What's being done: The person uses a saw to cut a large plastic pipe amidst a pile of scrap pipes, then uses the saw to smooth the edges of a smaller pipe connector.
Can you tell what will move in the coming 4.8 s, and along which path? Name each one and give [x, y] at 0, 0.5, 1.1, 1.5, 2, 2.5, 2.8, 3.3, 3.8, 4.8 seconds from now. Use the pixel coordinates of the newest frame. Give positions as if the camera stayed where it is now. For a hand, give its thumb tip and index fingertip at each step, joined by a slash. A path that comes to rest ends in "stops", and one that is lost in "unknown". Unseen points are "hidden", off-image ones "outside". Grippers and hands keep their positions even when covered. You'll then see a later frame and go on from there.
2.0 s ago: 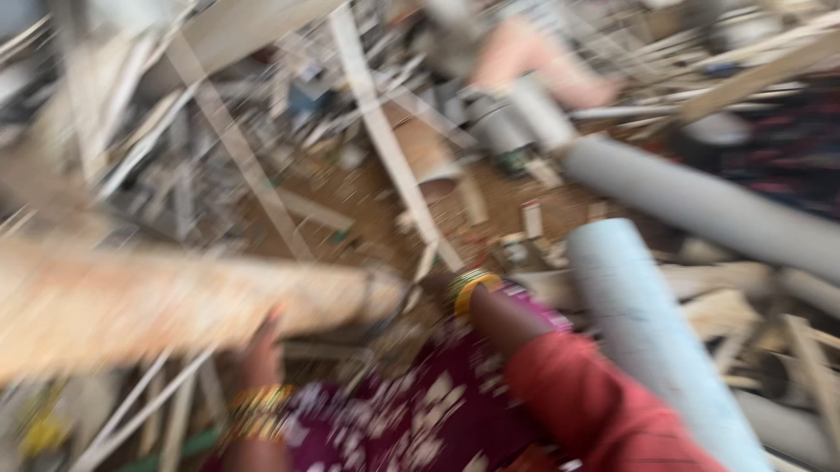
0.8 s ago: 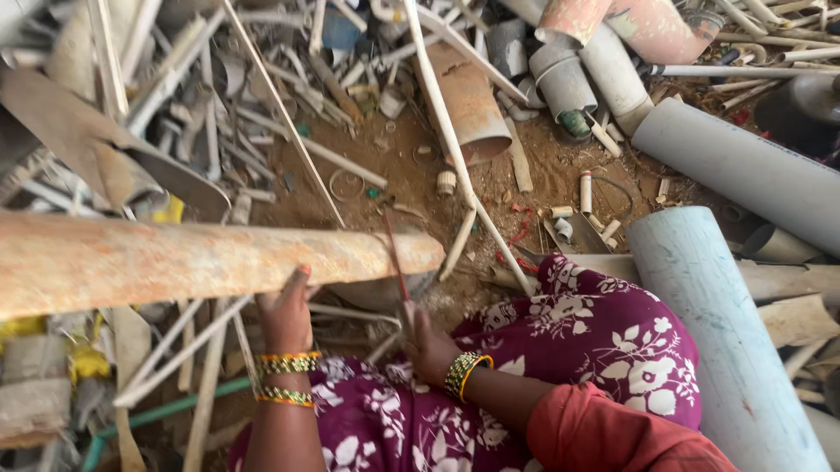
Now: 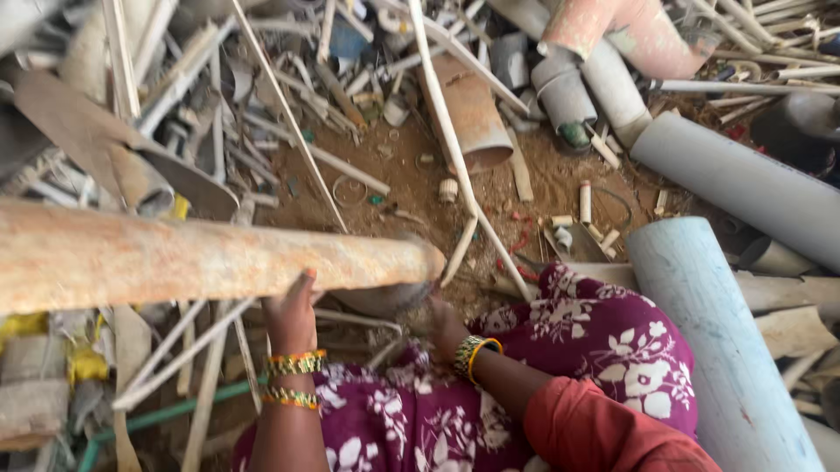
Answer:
rust-stained large plastic pipe: [197, 260] [208, 253] [213, 256] [213, 257] [218, 254] [219, 254] [219, 255] [212, 251] [219, 247] [203, 242]
red saw blade with wooden handle: [428, 278] [416, 275] [424, 277] [439, 290] [437, 290] [419, 299] [413, 304] [408, 325] [471, 276] [463, 280]
left hand: [308, 271]/[295, 259] [313, 257]/[313, 256] [311, 259]/[307, 255] [310, 259]/[304, 252] [309, 256]/[300, 249] [312, 254]/[308, 252] [311, 253]/[305, 248] [319, 250]/[317, 246] [315, 247]/[315, 247] [312, 242]/[306, 239]
right hand: [428, 334]/[439, 304] [416, 346]/[428, 316] [421, 345]/[433, 325] [424, 343]/[434, 322] [412, 343]/[432, 330] [400, 363]/[420, 337] [397, 365]/[412, 357] [421, 371]/[422, 374] [462, 320]/[469, 308] [463, 314]/[476, 305]

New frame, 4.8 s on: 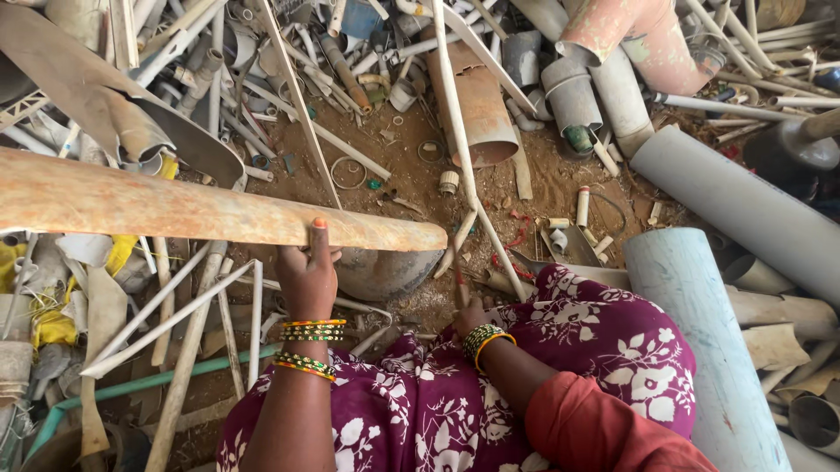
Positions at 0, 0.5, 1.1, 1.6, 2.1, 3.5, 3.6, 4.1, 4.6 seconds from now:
rust-stained large plastic pipe: [203, 212] [181, 206] [114, 214] [113, 205] [132, 207] [139, 199] [141, 199] [148, 210] [151, 199]
red saw blade with wooden handle: [459, 275] [394, 268] [402, 268] [409, 273] [341, 274] [335, 263] [320, 260] [376, 253] [391, 265]
left hand: [319, 222]/[310, 220] [298, 221]/[329, 241] [259, 235]/[272, 226] [278, 240]/[303, 247] [266, 249]/[301, 254] [286, 250]/[269, 229] [268, 251]/[275, 230] [272, 250]/[283, 242] [278, 249]/[276, 223]
right hand: [457, 310]/[470, 301] [398, 331]/[407, 310] [406, 319]/[407, 321] [408, 334]/[422, 312] [370, 362]/[379, 320] [362, 346]/[365, 312] [360, 351]/[369, 310] [387, 316]/[405, 289] [388, 337]/[396, 315]

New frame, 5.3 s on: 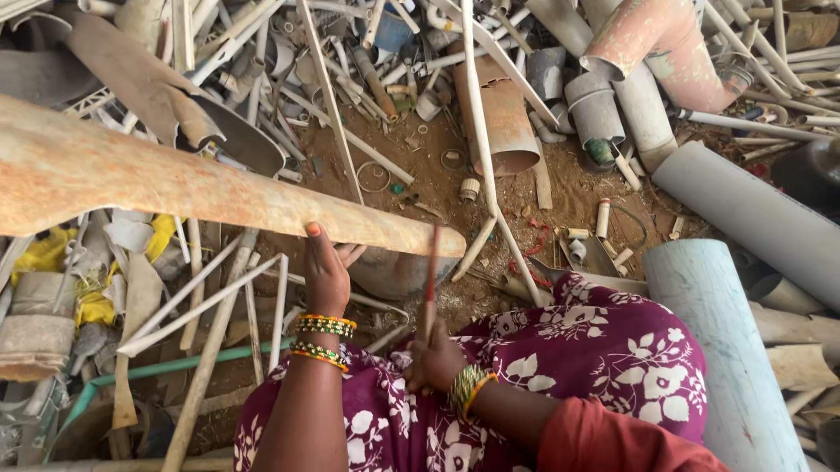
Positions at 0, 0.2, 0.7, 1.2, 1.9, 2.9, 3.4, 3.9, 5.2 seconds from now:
rust-stained large plastic pipe: [210, 189] [216, 192] [220, 196] [215, 183] [218, 163] [246, 205] [257, 211] stops
red saw blade with wooden handle: [430, 282] [395, 277] [418, 287] [398, 270] [437, 293] [400, 246] [404, 230] [442, 262] [446, 277]
left hand: [309, 230]/[317, 212] [311, 229]/[320, 211] [319, 227]/[310, 212] [344, 221]/[342, 216] [338, 243]/[315, 214] [326, 258]/[283, 210] [318, 259]/[285, 214] [317, 256]/[285, 214] [306, 247]/[279, 213]
right hand: [413, 339]/[423, 328] [392, 356]/[412, 309] [399, 343]/[406, 327] [410, 352]/[423, 306] [420, 332]/[430, 314] [409, 305]/[420, 272] [418, 282]/[425, 267] [435, 289]/[448, 273] [416, 311]/[438, 282]

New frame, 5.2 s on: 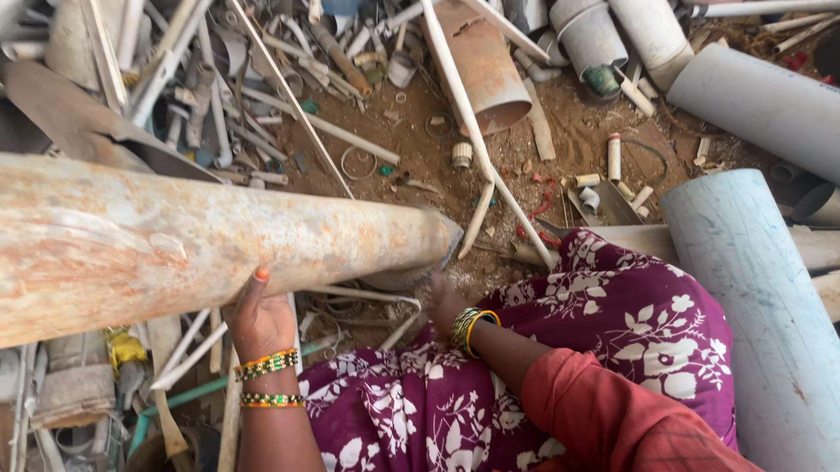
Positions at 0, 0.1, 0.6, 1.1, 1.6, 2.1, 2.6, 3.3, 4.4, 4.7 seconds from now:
rust-stained large plastic pipe: [210, 245] [200, 243] [164, 228] [114, 211] [340, 164] [373, 134] [541, 70] [344, 213] [135, 282] [141, 281]
red saw blade with wooden handle: [442, 262] [440, 257] [367, 257] [355, 245] [435, 86] [516, 73] [680, 93] [588, 149] [372, 265] [416, 278]
left hand: [265, 274]/[236, 239] [262, 268]/[235, 235] [263, 265]/[254, 233] [278, 254]/[275, 232] [401, 271]/[388, 243] [416, 276]/[402, 235] [442, 292]/[449, 280] [339, 269]/[336, 229] [251, 277]/[223, 256] [243, 282]/[208, 264]
right hand: [415, 304]/[436, 268] [423, 301]/[445, 287] [385, 327]/[389, 285] [396, 324]/[396, 283] [427, 206]/[434, 150] [464, 191]/[453, 154] [604, 110]/[582, 88] [533, 149]/[518, 145] [410, 313]/[404, 295] [412, 331]/[412, 310]

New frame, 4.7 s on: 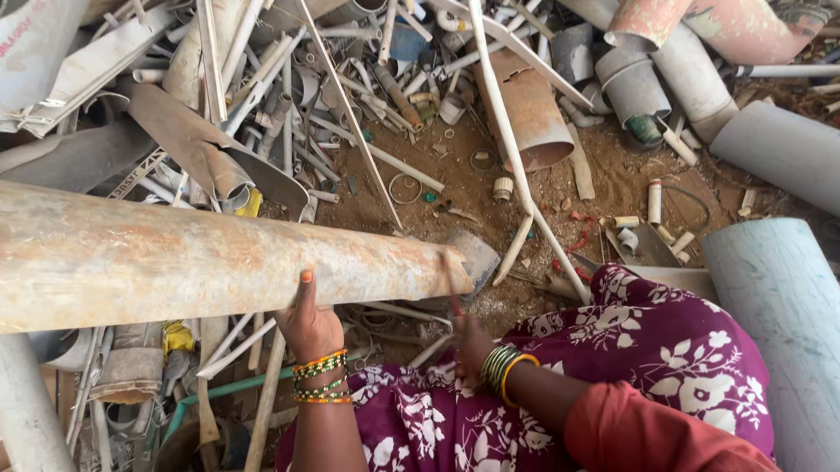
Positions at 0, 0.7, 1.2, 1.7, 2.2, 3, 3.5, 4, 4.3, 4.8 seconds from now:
rust-stained large plastic pipe: [223, 264] [238, 254] [247, 259] [245, 270] [243, 272] [250, 279] [257, 272] [256, 271] [259, 259] [265, 276]
red saw blade with wooden handle: [454, 295] [434, 298] [465, 293] [492, 289] [466, 296] [448, 295] [403, 277] [421, 269] [406, 272] [398, 268]
left hand: [307, 275]/[277, 256] [318, 262]/[315, 258] [329, 257]/[316, 252] [309, 259]/[291, 254] [297, 265]/[272, 260] [299, 276]/[275, 267] [294, 274]/[265, 265] [310, 280]/[304, 274] [320, 277]/[314, 270] [327, 302]/[289, 272]
right hand: [447, 345]/[447, 326] [427, 354]/[435, 332] [456, 376]/[459, 353] [486, 319]/[490, 310] [456, 343]/[460, 323] [443, 331]/[446, 289] [435, 341]/[432, 305] [433, 327]/[434, 305] [430, 339]/[431, 296] [413, 336]/[415, 308]

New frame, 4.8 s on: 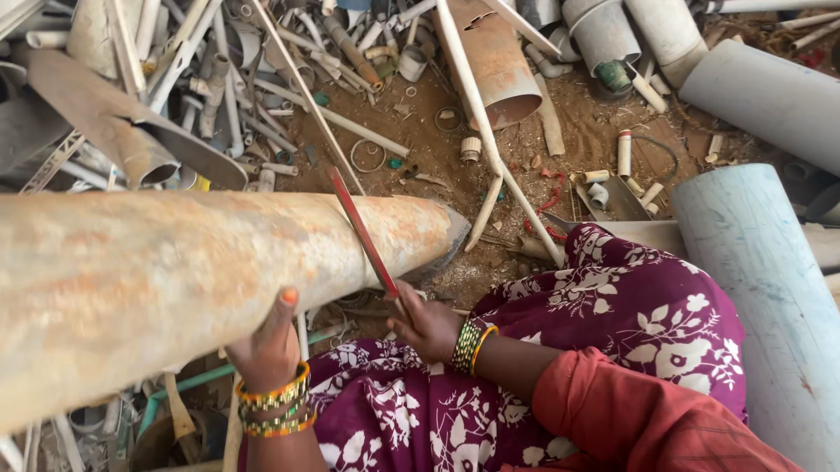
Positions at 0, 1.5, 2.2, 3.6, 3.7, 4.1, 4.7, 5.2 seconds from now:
rust-stained large plastic pipe: [217, 271] [204, 254] [201, 253] [232, 251] [235, 253] [237, 260] stops
red saw blade with wooden handle: [371, 249] [425, 246] [390, 265] [383, 266] [395, 256] [423, 286] [417, 248] [405, 242]
left hand: [291, 294]/[246, 264] [236, 300]/[220, 267] [251, 292]/[216, 248] [215, 306]/[185, 250] [185, 325]/[169, 253] [153, 355]/[134, 275] [148, 353]/[133, 273] [146, 356]/[130, 277]
right hand: [392, 320]/[393, 290] [420, 294]/[425, 261] [395, 335]/[402, 292] [398, 339]/[403, 306] [405, 324]/[409, 286] [411, 314]/[423, 296] [411, 298]/[422, 267] [408, 290]/[415, 249]

